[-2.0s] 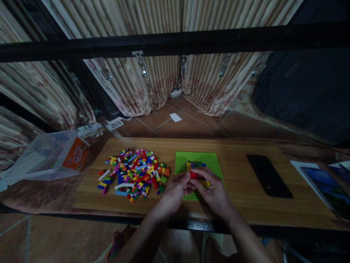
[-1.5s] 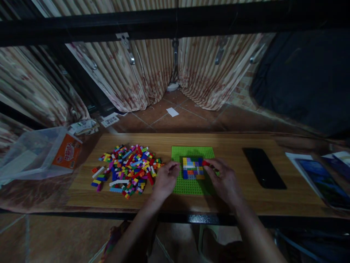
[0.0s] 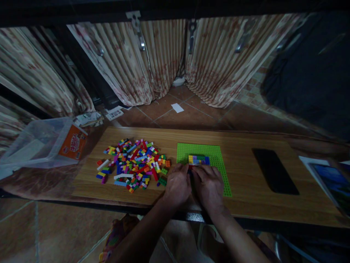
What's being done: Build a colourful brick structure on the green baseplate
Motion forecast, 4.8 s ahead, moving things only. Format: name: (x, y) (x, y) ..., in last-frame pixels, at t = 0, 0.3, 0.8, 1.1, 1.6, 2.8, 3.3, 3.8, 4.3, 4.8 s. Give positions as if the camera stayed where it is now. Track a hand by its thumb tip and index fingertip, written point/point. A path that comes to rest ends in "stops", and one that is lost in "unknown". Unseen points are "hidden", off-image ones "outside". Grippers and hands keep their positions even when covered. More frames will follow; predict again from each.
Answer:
dark green brick: (162, 181) (162, 181) (162, 181) (162, 181) (162, 181) (178, 171) (202, 171) (203, 167) stops
left hand: (187, 174)/(191, 168) (186, 177)/(191, 168) (189, 179)/(191, 171) (192, 185)/(190, 175) (191, 186)/(191, 176) (178, 175)/(180, 174) (201, 180)/(203, 173) (202, 181)/(202, 171) stops
right hand: (194, 171)/(192, 169) (196, 177)/(192, 169) (194, 176)/(193, 170) (196, 178)/(195, 171) (198, 180)/(194, 171) (200, 177)/(195, 171) (207, 170)/(203, 166) (206, 165)/(203, 163) stops

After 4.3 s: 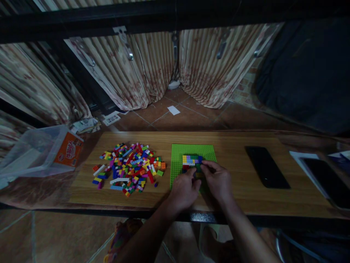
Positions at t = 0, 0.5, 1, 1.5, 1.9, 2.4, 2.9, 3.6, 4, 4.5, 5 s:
left hand: (199, 182)/(197, 170) (199, 183)/(197, 170) (199, 184)/(197, 170) (199, 187)/(198, 171) (198, 187)/(197, 171) (187, 176)/(181, 167) (188, 176)/(183, 168) (189, 175)/(183, 166) (189, 174)/(183, 167) (185, 178)/(184, 166) (185, 178)/(184, 165)
right hand: (202, 165)/(201, 163) (200, 166)/(199, 164) (199, 165)/(199, 163) (197, 164)/(200, 165) (198, 165)/(198, 167) (196, 169)/(196, 165) (195, 168)/(197, 166) (195, 169)/(201, 174) (196, 169)/(204, 176) (188, 170)/(196, 177) (190, 172)/(193, 172)

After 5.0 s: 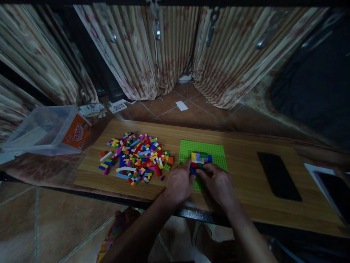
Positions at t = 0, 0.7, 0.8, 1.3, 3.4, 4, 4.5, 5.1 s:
left hand: (193, 176)/(192, 162) (192, 179)/(199, 166) (193, 179)/(198, 166) (192, 178)/(197, 164) outside (98, 173)/(107, 160) (107, 167)/(112, 159) (177, 221)/(175, 208)

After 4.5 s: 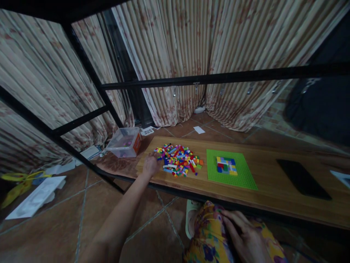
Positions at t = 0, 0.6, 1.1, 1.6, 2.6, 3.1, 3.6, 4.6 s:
dark blue brick: hidden (214, 187) (225, 187) (241, 183) (227, 185) (226, 180) (222, 182) (227, 182)
lime green brick: hidden (212, 184) (221, 185) (236, 184) hidden hidden hidden hidden
left hand: (160, 161)/(162, 157) (216, 189)/(213, 183) (227, 189)/(223, 184) (244, 188)/(236, 183) (227, 184)/(222, 180) (224, 183)/(221, 182) (221, 180)/(221, 183) (229, 185)/(225, 185)
right hand: (225, 218)/(220, 213) (217, 184)/(213, 181) (229, 186)/(223, 183) (242, 185)/(237, 181) (227, 187)/(222, 182) (226, 184)/(221, 177) (223, 183)/(217, 178) (234, 180)/(224, 180)

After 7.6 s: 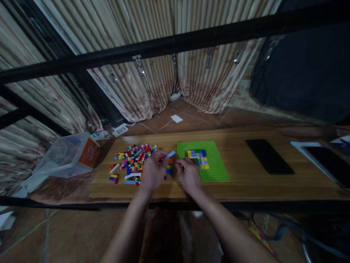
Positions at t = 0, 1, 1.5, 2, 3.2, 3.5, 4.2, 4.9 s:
long light blue brick: (171, 154) (209, 152) (202, 161) (200, 162) (204, 160) (210, 157) (174, 170) (173, 172)
left hand: (167, 158)/(169, 157) (176, 158)/(178, 155) (189, 163)/(191, 157) (188, 166)/(194, 159) (189, 168)/(193, 159) (185, 164)/(190, 155) (139, 152)/(136, 150) (114, 158)/(114, 157)
right hand: (178, 164)/(173, 164) (212, 156)/(211, 157) (205, 165)/(205, 169) (199, 166)/(201, 166) (208, 164)/(207, 161) (213, 159)/(213, 158) (175, 176)/(174, 170) (168, 172)/(166, 169)

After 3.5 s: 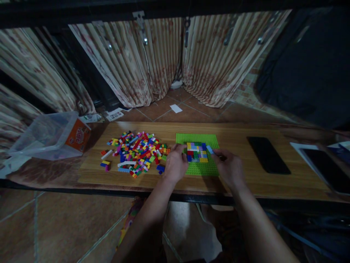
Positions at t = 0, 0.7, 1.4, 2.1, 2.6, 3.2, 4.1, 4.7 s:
long light blue brick: (210, 150) (171, 161) (170, 163) stops
light blue, red and white brick piece: hidden hidden (134, 143) (134, 143) (134, 143) (133, 137) (140, 135) (163, 144)
left hand: (183, 156)/(189, 147) (134, 139)/(131, 136) (106, 144)/(105, 143) (75, 154)/(74, 153) (73, 155)/(70, 156) (74, 154)/(71, 155) (130, 135)/(137, 137) (158, 139)/(161, 149)
right hand: (213, 154)/(213, 152) (172, 167)/(171, 161) (165, 163)/(163, 160) (139, 144)/(133, 144) (144, 143)/(140, 150) (133, 141)/(127, 138) (137, 138)/(141, 133) (162, 141)/(161, 149)

